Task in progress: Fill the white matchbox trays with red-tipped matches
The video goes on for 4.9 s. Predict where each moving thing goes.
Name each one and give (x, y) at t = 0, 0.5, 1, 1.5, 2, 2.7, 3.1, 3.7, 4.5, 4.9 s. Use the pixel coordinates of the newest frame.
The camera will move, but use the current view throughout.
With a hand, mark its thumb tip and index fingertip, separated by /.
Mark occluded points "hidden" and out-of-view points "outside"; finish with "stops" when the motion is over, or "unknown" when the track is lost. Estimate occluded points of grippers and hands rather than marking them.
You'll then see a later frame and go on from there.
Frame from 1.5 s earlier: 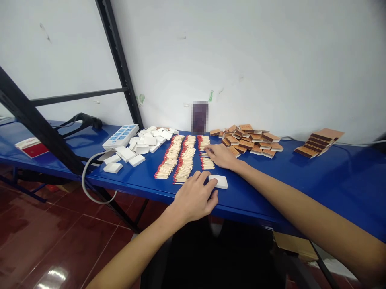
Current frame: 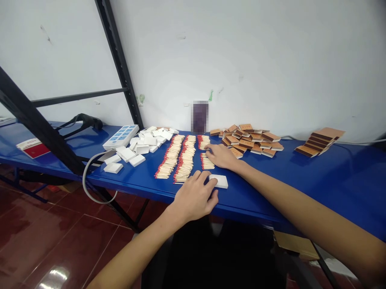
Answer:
left hand: (216, 190)/(215, 185) (216, 191)/(215, 185) (214, 189)/(216, 181) (226, 272)/(220, 269) (216, 244)/(213, 246) (217, 244)/(214, 245) (217, 244)/(213, 244) (217, 244)/(214, 244) (228, 239)/(220, 238) (207, 193)/(205, 194)

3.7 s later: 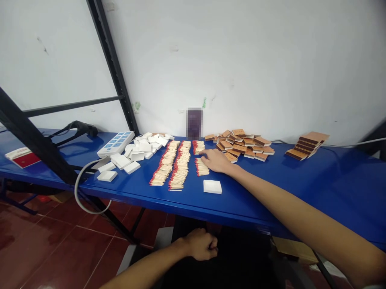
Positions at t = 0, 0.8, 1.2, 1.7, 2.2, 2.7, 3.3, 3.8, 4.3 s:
left hand: (215, 252)/(211, 252) (223, 246)/(216, 246) (202, 200)/(200, 201) (207, 199)/(204, 201) (205, 204)/(201, 206) (204, 207)/(201, 206) stops

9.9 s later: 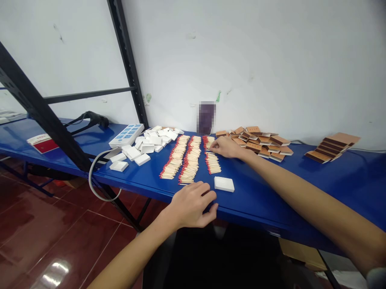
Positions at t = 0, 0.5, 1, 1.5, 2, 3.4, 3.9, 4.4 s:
right hand: (212, 149)/(211, 152) (213, 148)/(212, 150) (212, 148)/(211, 148) (212, 149)/(212, 152) (211, 149)/(212, 153) (211, 153)/(203, 150) (211, 153)/(204, 150) (211, 164)/(202, 152)

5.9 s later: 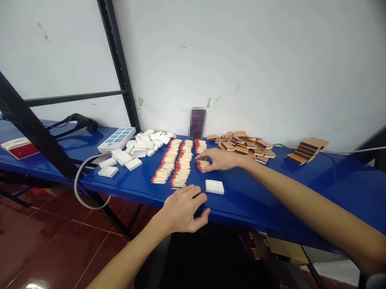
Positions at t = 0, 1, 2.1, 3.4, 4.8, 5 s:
bunch of red-tipped matches: (203, 165) (213, 170) (214, 182) stops
left hand: (206, 209)/(204, 206) (207, 208)/(206, 203) (212, 218)/(215, 191) (211, 216)/(213, 191) (212, 216)/(214, 189) (213, 219)/(219, 189)
right hand: (202, 172)/(195, 161) (211, 174)/(207, 170) (214, 187)/(208, 183) (218, 184)/(219, 187) (217, 186)/(220, 190) (218, 187)/(219, 188)

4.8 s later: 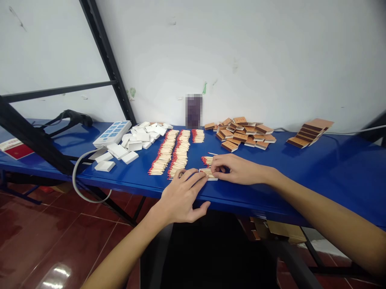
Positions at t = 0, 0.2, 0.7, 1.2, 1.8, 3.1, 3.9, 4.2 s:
small bunch of red-tipped matches: (207, 160) (207, 160) (207, 160) (207, 160) (207, 160) (207, 160) (213, 160) (213, 169)
right hand: (214, 174)/(217, 178) (214, 176)/(215, 177) (215, 176)/(212, 177) (214, 181)/(210, 177) (213, 183)/(209, 179) (214, 168)/(208, 155) (213, 163)/(214, 163) (214, 172)/(218, 174)

